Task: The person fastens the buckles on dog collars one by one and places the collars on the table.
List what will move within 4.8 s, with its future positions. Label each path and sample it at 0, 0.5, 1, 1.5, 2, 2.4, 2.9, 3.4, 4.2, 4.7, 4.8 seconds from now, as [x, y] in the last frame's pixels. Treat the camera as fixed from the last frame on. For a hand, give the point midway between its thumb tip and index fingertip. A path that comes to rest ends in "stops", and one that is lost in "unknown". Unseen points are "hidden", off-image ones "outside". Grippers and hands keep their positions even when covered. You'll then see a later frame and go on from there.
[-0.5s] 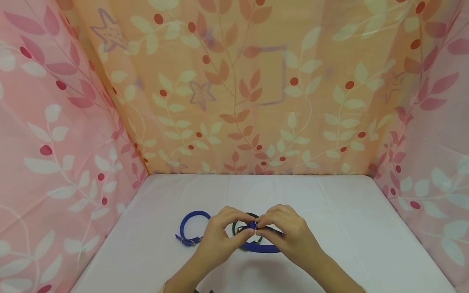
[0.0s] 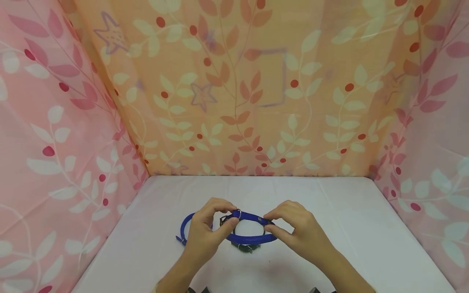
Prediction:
blue dog collar: [251, 229] [253, 230] [254, 231] [255, 235] [257, 232] [257, 236] [257, 231] [261, 238] [255, 240] [252, 235] [251, 235]
left hand: [236, 215] [242, 218] [245, 222] [251, 227] [246, 222] [248, 225] [239, 215] [249, 222] [258, 230] [253, 226] [252, 225]
right hand: [263, 227] [262, 226] [260, 227] [257, 230] [261, 224] [256, 230] [258, 229] [257, 231] [269, 214] [273, 212] [276, 213]

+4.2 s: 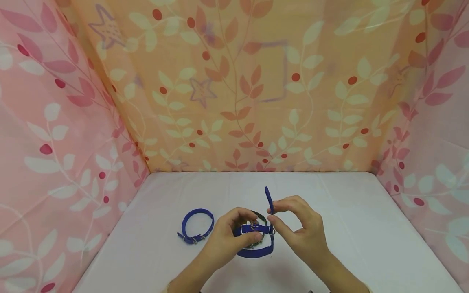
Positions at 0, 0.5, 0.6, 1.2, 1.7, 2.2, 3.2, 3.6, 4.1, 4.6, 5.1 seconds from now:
blue dog collar: [256, 238] [253, 233] [252, 232] [250, 232] [247, 236] [247, 238] [249, 237] [255, 232] stops
left hand: [259, 227] [254, 223] [253, 222] [251, 222] [252, 224] [253, 226] [252, 223] [246, 218] [237, 211] [253, 221] [254, 222]
right hand: [270, 212] [275, 210] [277, 211] [275, 219] [268, 222] [264, 226] [258, 225] [260, 224] [262, 224] [267, 218] [262, 221]

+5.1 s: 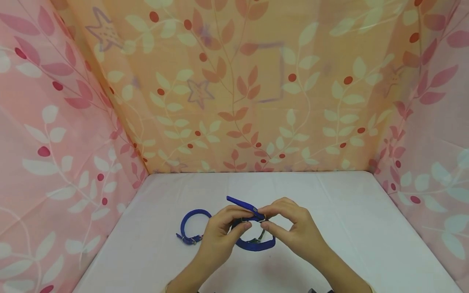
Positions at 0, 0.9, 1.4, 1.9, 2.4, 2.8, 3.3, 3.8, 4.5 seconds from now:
left hand: [251, 221] [254, 224] [248, 218] [253, 224] [249, 223] [250, 223] [253, 225] [252, 225] [240, 216]
right hand: [260, 220] [263, 220] [262, 219] [260, 223] [261, 221] [262, 225] [259, 226] [259, 227] [261, 232]

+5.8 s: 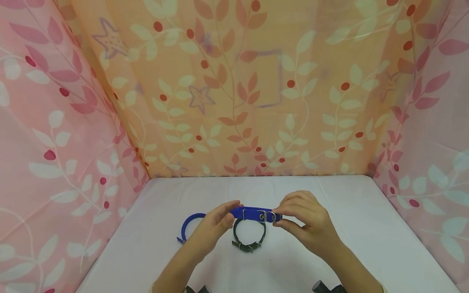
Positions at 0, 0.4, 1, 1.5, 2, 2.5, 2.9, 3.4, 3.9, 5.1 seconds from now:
blue dog collar: [256, 214] [255, 216] [256, 219] [258, 221] [259, 218] [261, 213] [261, 209] [275, 213] [290, 217] [300, 225]
left hand: [237, 208] [237, 209] [239, 212] [240, 215] [240, 213] [239, 210] [240, 207] [255, 215] [272, 219] [285, 227]
right hand: [273, 221] [272, 228] [271, 215] [271, 215] [273, 214] [273, 210] [274, 209] [287, 212] [301, 218] [311, 227]

